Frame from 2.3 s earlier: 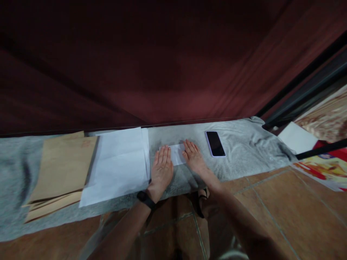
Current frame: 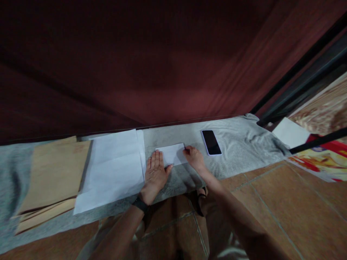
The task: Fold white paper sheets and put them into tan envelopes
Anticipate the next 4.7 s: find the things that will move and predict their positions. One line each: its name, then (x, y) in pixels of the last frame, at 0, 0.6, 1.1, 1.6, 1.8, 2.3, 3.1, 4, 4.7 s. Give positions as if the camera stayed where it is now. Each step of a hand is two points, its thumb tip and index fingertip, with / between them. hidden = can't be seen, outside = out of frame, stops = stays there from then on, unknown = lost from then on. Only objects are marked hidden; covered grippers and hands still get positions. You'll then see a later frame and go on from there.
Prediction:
folded white paper: (172, 155) (172, 144) (165, 149) (179, 157) (179, 158) (175, 158) (176, 159) (180, 158) (180, 158)
tan envelope: (55, 174) (55, 174) (55, 174) (55, 174) (55, 174) (56, 175) (63, 175) (128, 146) (148, 140)
left hand: (170, 165)/(161, 152) (166, 156)/(167, 148) (166, 152)/(165, 150) (164, 162)/(166, 156) (143, 154)/(142, 149) (67, 173)/(30, 181) (68, 178)/(41, 185) (122, 150)/(118, 157) (143, 147)/(138, 150)
right hand: (185, 151)/(184, 150) (184, 143)/(180, 147) (179, 150)/(180, 151) (189, 149)/(187, 147) (189, 149)/(187, 147) (177, 155)/(176, 146) (172, 160)/(170, 151) (156, 159)/(154, 158) (164, 152)/(163, 151)

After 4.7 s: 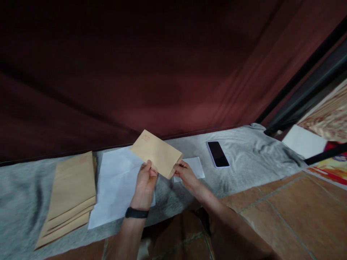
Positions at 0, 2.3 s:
tan envelope: (157, 154) (169, 165)
left hand: (152, 160)/(147, 164) (169, 181)/(165, 152)
right hand: (172, 166)/(170, 164) (182, 163)/(179, 163)

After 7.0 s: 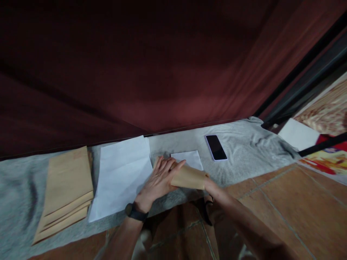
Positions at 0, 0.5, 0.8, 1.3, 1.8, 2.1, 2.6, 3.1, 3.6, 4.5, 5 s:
folded white paper: (188, 160) (188, 160) (188, 160) (188, 164) (186, 163) (189, 159) (188, 151) (187, 155) (185, 154) (187, 151) (188, 151)
tan envelope: (182, 176) (181, 175) (178, 170) (157, 160) (152, 161) (151, 162) (149, 162) (152, 162) (161, 162) (164, 160) (164, 159)
left hand: (175, 184)/(185, 163) (174, 180)/(185, 161) (171, 176)/(183, 158) (159, 167)/(158, 147) (153, 172)/(151, 149) (152, 172)/(150, 150) (153, 172)/(149, 149) (154, 172)/(151, 149) (164, 174)/(161, 148) (165, 172)/(165, 147) (166, 170)/(165, 148)

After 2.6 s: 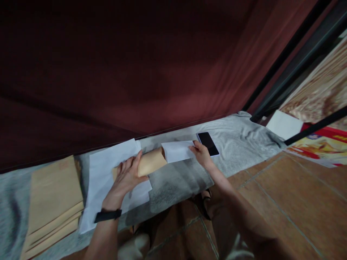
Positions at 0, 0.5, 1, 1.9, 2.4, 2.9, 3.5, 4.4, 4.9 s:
folded white paper: (178, 151) (178, 155) (177, 153) (178, 151) (179, 151) (187, 147) (185, 151) hidden hidden
tan envelope: (142, 165) (144, 165) (154, 164) (156, 162) (156, 161) (165, 146) (163, 148) (164, 146) (166, 148)
left hand: (146, 175)/(140, 152) (148, 175)/(142, 152) (157, 176)/(152, 150) (158, 174)/(156, 149) (159, 172)/(156, 149) (161, 158)/(146, 151) (173, 163)/(169, 160) (175, 166)/(169, 160) (174, 171)/(167, 164)
right hand: (189, 147)/(193, 150) (188, 151)/(191, 155) (176, 156)/(176, 161) (175, 157)/(176, 157) (176, 156)/(176, 155) (183, 150)/(184, 151) (179, 154)/(182, 154) (178, 159)/(178, 155) (182, 155)/(181, 155)

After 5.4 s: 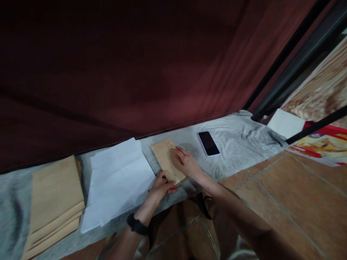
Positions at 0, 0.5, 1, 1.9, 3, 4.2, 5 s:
left hand: (177, 182)/(171, 174) (174, 167)/(173, 163) (175, 146)/(175, 142) (174, 184)/(173, 168) (173, 171)/(173, 159) (169, 180)/(171, 165) (169, 180)/(166, 167)
right hand: (177, 160)/(172, 151) (171, 168)/(168, 156) (172, 165)/(169, 157) (181, 168)/(173, 164) (175, 174)/(172, 162) (173, 197)/(171, 178) (178, 192)/(176, 174)

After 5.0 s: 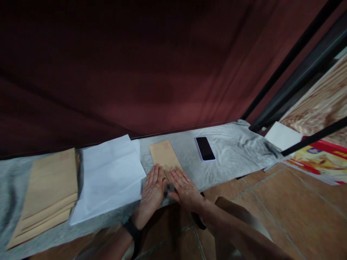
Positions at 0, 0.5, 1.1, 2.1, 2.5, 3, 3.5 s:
left hand: (164, 181)/(162, 168) (161, 182)/(160, 167) (167, 181)/(157, 163) (169, 176)/(161, 165) (167, 178)/(159, 167) (174, 168)/(175, 158) (170, 149)/(170, 142)
right hand: (170, 194)/(170, 175) (170, 188)/(173, 171) (169, 187)/(172, 171) (178, 172)/(177, 184) (170, 183)/(170, 167) (169, 184)/(171, 170) (172, 180)/(170, 168)

